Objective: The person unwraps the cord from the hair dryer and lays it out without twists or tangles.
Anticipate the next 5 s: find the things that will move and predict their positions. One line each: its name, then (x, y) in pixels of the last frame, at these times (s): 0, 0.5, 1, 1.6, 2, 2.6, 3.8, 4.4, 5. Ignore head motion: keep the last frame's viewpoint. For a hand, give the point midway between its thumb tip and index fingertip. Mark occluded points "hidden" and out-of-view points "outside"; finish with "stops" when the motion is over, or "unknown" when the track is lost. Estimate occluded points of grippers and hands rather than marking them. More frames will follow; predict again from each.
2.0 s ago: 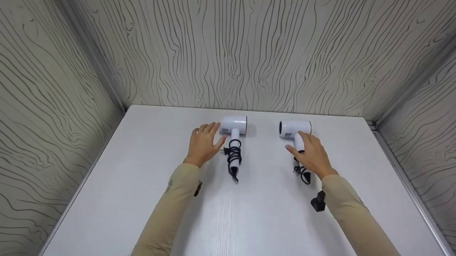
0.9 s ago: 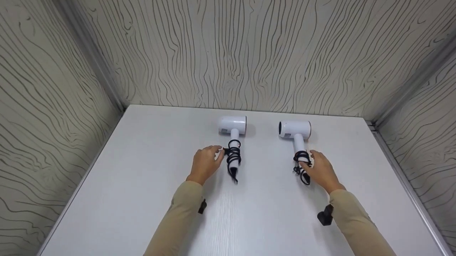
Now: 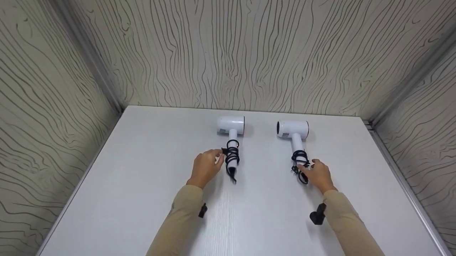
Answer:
white hair dryer with black cord: (296, 142) (296, 142) (296, 141) (297, 140) (298, 141) (294, 140) (287, 139) (279, 141) (272, 144)
left hand: (228, 160) (231, 162) (232, 165) (233, 167) (234, 167) (234, 167) (239, 162) (240, 159) (239, 154)

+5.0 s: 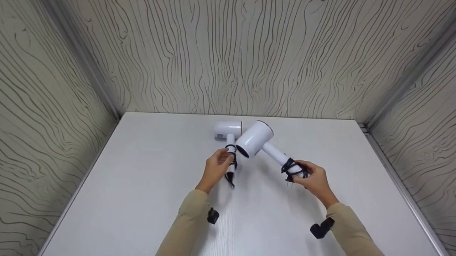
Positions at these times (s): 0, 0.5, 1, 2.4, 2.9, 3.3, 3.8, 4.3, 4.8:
white hair dryer with black cord: (269, 149) (264, 152) (260, 156) (251, 161) (251, 162) (251, 162) (250, 164) (249, 164) (248, 159)
left hand: (237, 158) (237, 156) (239, 158) (233, 164) stops
right hand: (300, 175) (294, 177) (291, 179) (283, 182) (284, 175) (285, 182) (287, 178) (289, 170) (290, 166)

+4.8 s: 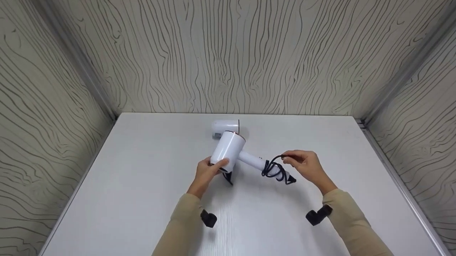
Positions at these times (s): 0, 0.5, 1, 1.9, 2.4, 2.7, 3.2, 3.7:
white hair dryer with black cord: (246, 158) (241, 150) (235, 142) (236, 145) (237, 146) (235, 144) (238, 145) (241, 147)
left hand: (230, 165) (225, 159) (220, 156) (218, 159) (218, 158) (217, 156) (219, 158) (222, 159)
right hand: (288, 164) (287, 173) (287, 187) (291, 188) (295, 178) stops

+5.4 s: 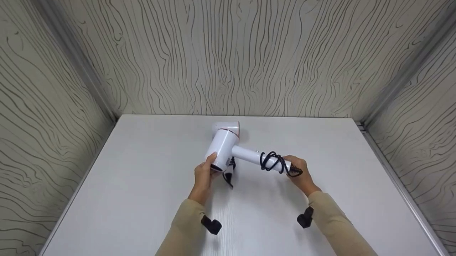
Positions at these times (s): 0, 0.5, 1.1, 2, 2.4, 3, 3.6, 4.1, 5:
white hair dryer with black cord: (241, 153) (242, 156) (242, 158) (238, 155) (234, 151) (232, 149) (231, 146) (233, 147) (235, 149)
left hand: (222, 163) (223, 164) (224, 165) (220, 168) (216, 164) (215, 163) (213, 160) (215, 161) (216, 163)
right hand: (286, 170) (291, 163) (294, 159) (297, 159) (301, 165) (305, 182) (307, 186) (303, 185) (303, 184)

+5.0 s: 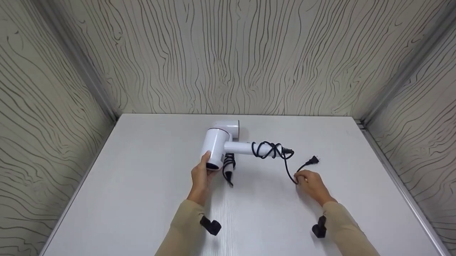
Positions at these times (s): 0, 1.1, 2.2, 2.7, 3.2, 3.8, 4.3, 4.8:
right hand: (302, 182) (295, 169) (290, 162) (294, 158) (295, 152) (295, 149) (298, 151) (296, 163)

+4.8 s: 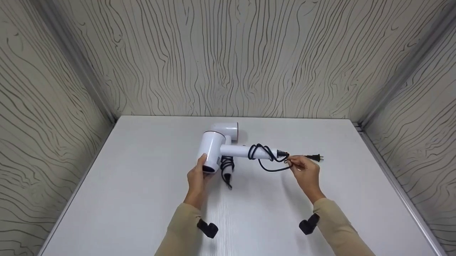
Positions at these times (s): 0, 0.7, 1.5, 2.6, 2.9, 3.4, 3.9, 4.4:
right hand: (294, 167) (294, 178) (301, 186) (299, 189) (298, 189) (296, 188) (293, 186) (288, 182)

